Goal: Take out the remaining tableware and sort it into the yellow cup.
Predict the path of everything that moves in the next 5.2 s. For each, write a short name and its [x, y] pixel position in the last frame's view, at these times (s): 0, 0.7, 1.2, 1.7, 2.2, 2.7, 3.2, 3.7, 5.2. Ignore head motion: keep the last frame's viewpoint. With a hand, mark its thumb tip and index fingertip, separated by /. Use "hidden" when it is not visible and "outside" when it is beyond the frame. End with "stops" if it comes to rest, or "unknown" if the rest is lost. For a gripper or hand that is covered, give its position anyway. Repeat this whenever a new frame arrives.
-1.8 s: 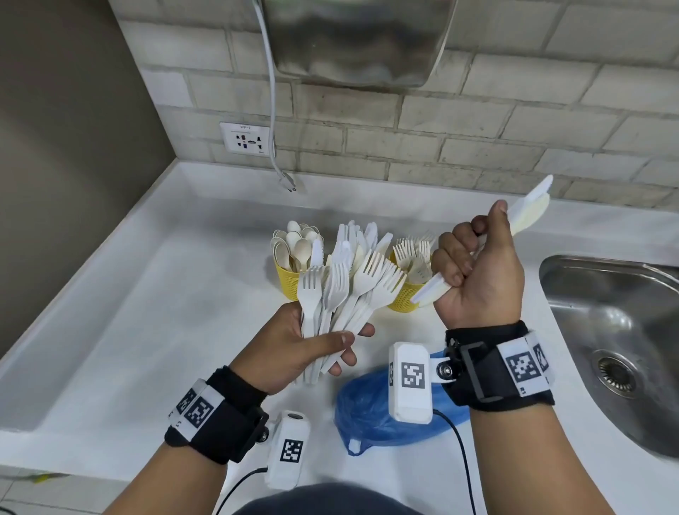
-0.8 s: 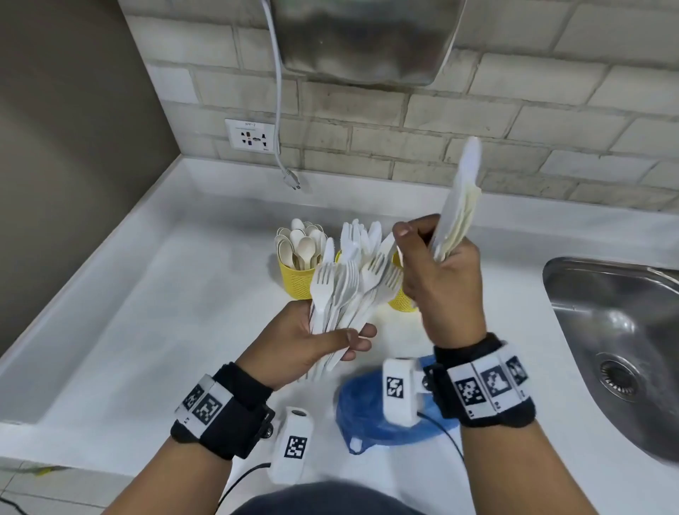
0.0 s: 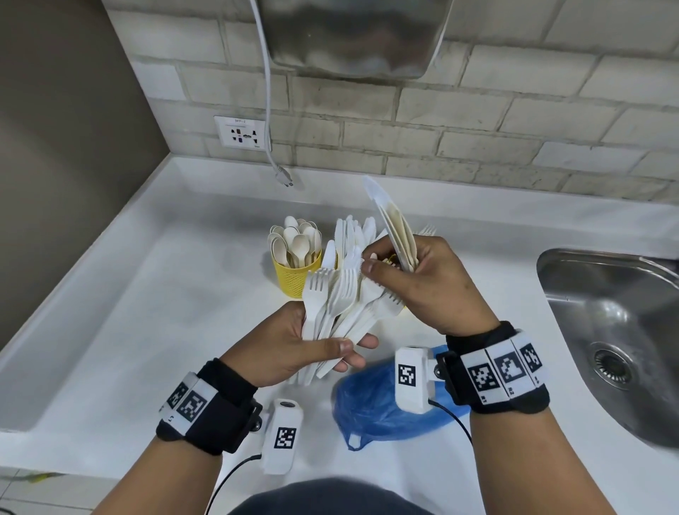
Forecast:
bunch of white plastic forks: [337, 312] [344, 317] [343, 316] [346, 321] [327, 309] [339, 303] [341, 298] [332, 294] [333, 284]
bunch of white plastic knives: [399, 234] [414, 226] [446, 221] [442, 232] [485, 239] [476, 252] [485, 254] [482, 242] [390, 228]
left hand: [350, 341]/[366, 322] [350, 345]/[363, 329] [349, 343]/[362, 327] [351, 348]/[365, 333] [340, 331]/[353, 319] [357, 324]/[368, 311] [363, 318]/[375, 305] [354, 306]/[366, 295] [338, 301]/[346, 292]
right hand: [365, 262]/[366, 266] [382, 251]/[387, 262] [401, 232]/[400, 244] [410, 231]/[396, 247] [490, 221]/[483, 230] [471, 235]/[453, 235] [487, 217]/[479, 228] [480, 212]/[457, 234] [358, 252]/[361, 249]

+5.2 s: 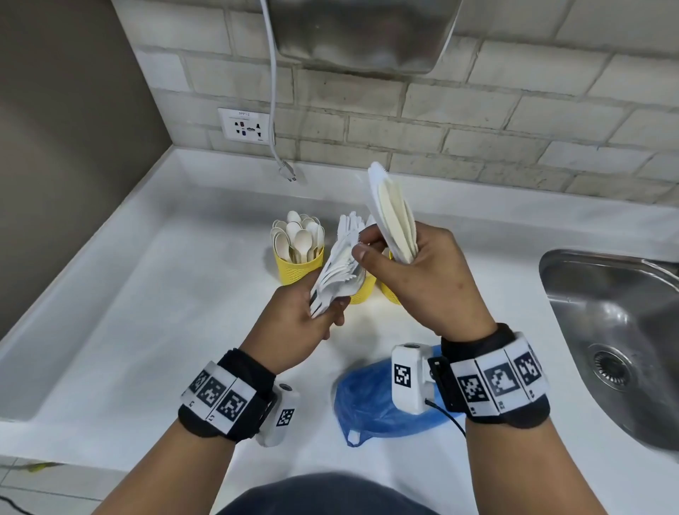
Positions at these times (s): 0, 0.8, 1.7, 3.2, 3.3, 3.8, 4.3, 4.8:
bunch of white plastic forks: [336, 280] [335, 279] [346, 283] [313, 288] [315, 287] [321, 286] [278, 312] [288, 316]
bunch of white plastic knives: [396, 225] [410, 215] [435, 223] [432, 229] [429, 234] [400, 248] [418, 248] [423, 249]
left hand: [340, 297]/[350, 288] [328, 301]/[331, 276] [335, 307]/[345, 279] [342, 302]/[353, 301] [339, 303]/[349, 304] [352, 303]/[362, 299] [273, 318]/[273, 311] [284, 324]/[274, 327]
right hand: [363, 249]/[366, 246] [377, 234]/[387, 247] [382, 233]/[393, 260] [393, 220]/[392, 251] [388, 225]/[387, 255] [362, 247]/[361, 268] [381, 249]/[387, 270] [388, 253]/[385, 274]

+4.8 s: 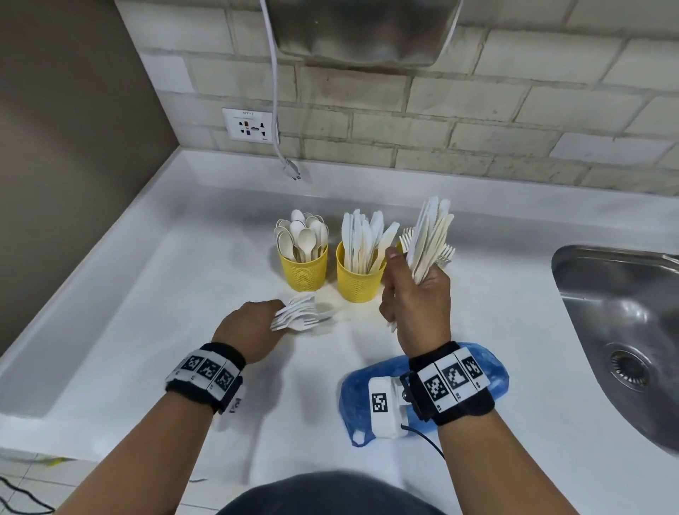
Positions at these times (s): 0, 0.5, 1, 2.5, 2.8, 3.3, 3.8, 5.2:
bunch of white plastic forks: [293, 315] [319, 268] [329, 265] [335, 286] [324, 287] [306, 282] [306, 277] [322, 264]
bunch of white plastic knives: [426, 246] [379, 261] [434, 222] [422, 248] [418, 256] [468, 228] [375, 216] hidden
left hand: [288, 323]/[279, 326] [348, 280]/[346, 298] [324, 275]/[317, 248] [364, 283]/[380, 281] [350, 283]/[367, 292] [325, 274]/[339, 287] [324, 270]/[339, 282] [342, 258]/[362, 265]
right hand: [391, 251]/[388, 272] [359, 259]/[342, 287] [378, 236]/[384, 239] [360, 244]/[379, 259] [376, 253]/[378, 275] [428, 217]/[427, 225] [356, 220]/[363, 226] [362, 210]/[364, 192]

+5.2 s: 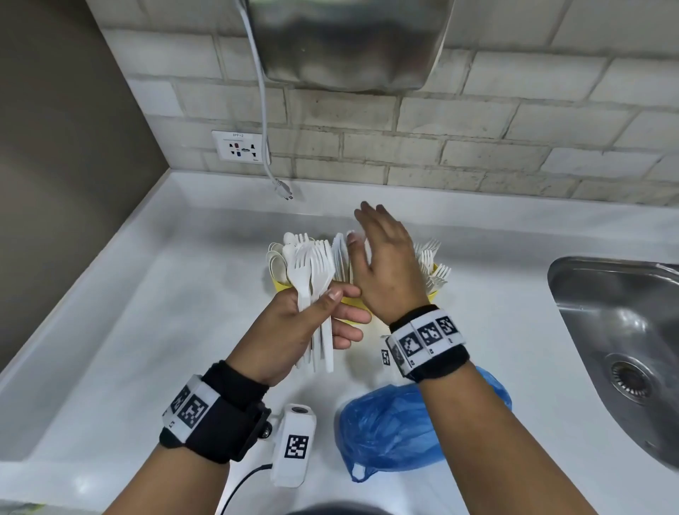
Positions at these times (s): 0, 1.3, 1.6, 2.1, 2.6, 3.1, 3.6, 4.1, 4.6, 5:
bunch of white plastic forks: [315, 295] [342, 289] [361, 311] [373, 274] [440, 262] [450, 250] [437, 253] [425, 258] [425, 257] hidden
left hand: [335, 289]/[356, 293] [361, 304]/[363, 322] [384, 339]/[386, 357] [358, 293]/[377, 297] [406, 285]/[405, 294] [413, 329]/[414, 290] [408, 324]/[414, 286] [406, 323]/[418, 287] [404, 324]/[419, 293] [406, 327]/[408, 304]
right hand: [355, 236]/[356, 216] [358, 274]/[385, 289] [333, 303]/[325, 287] [343, 269]/[341, 272] [412, 253]/[415, 259] [438, 232]/[448, 249] [424, 240]/[435, 254] [406, 256]/[420, 259] [405, 249]/[438, 226] [405, 254]/[409, 236]

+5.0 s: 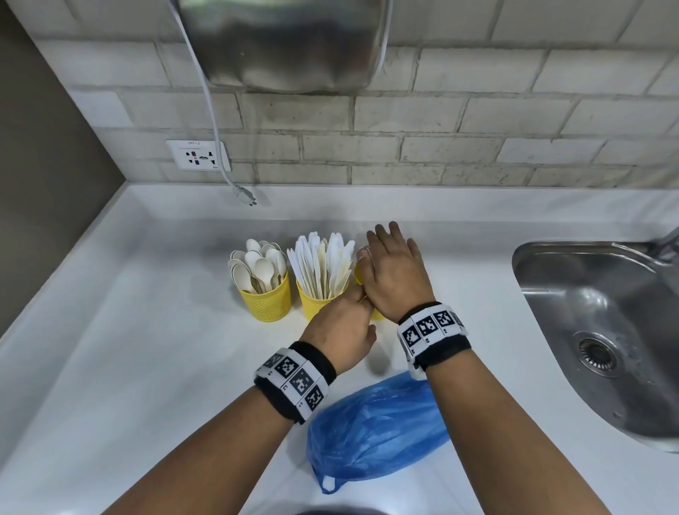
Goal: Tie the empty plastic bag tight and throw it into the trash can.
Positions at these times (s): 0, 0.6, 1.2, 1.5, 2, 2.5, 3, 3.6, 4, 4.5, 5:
blue plastic bag: [378, 429] [378, 429] [347, 380] [331, 376] [337, 370] [352, 376] [356, 403] [381, 460] outside outside outside
left hand: [373, 324]/[374, 302] [385, 463]/[383, 389] [334, 359]/[332, 351] [328, 346]/[343, 328] [311, 348]/[311, 343] [342, 371]/[337, 374] [357, 409]/[359, 395] [350, 447]/[362, 479] outside [360, 444]/[368, 438] outside
right hand: [366, 252]/[371, 233] [415, 307]/[404, 298] [389, 319]/[383, 285] [349, 366]/[345, 312] [357, 373]/[363, 306] [352, 372]/[347, 336] [360, 388]/[338, 363] [402, 418]/[371, 389] [421, 465]/[398, 437] outside [515, 493]/outside

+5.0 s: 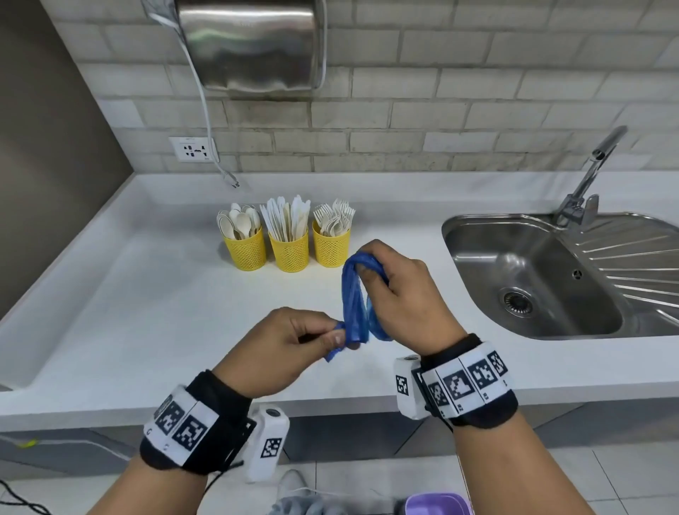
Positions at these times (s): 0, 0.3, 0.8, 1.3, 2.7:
blue plastic bag: [358, 291] [338, 283] [331, 287] [335, 273] [348, 312]
left hand: [344, 333]/[357, 347] [323, 280]/[344, 291] [303, 284]/[312, 283] [327, 276]/[341, 265] [347, 317]/[347, 306]
right hand: [363, 265]/[355, 271] [335, 289]/[330, 304] [350, 289]/[342, 292] [339, 291]/[339, 305] [352, 297]/[344, 310]

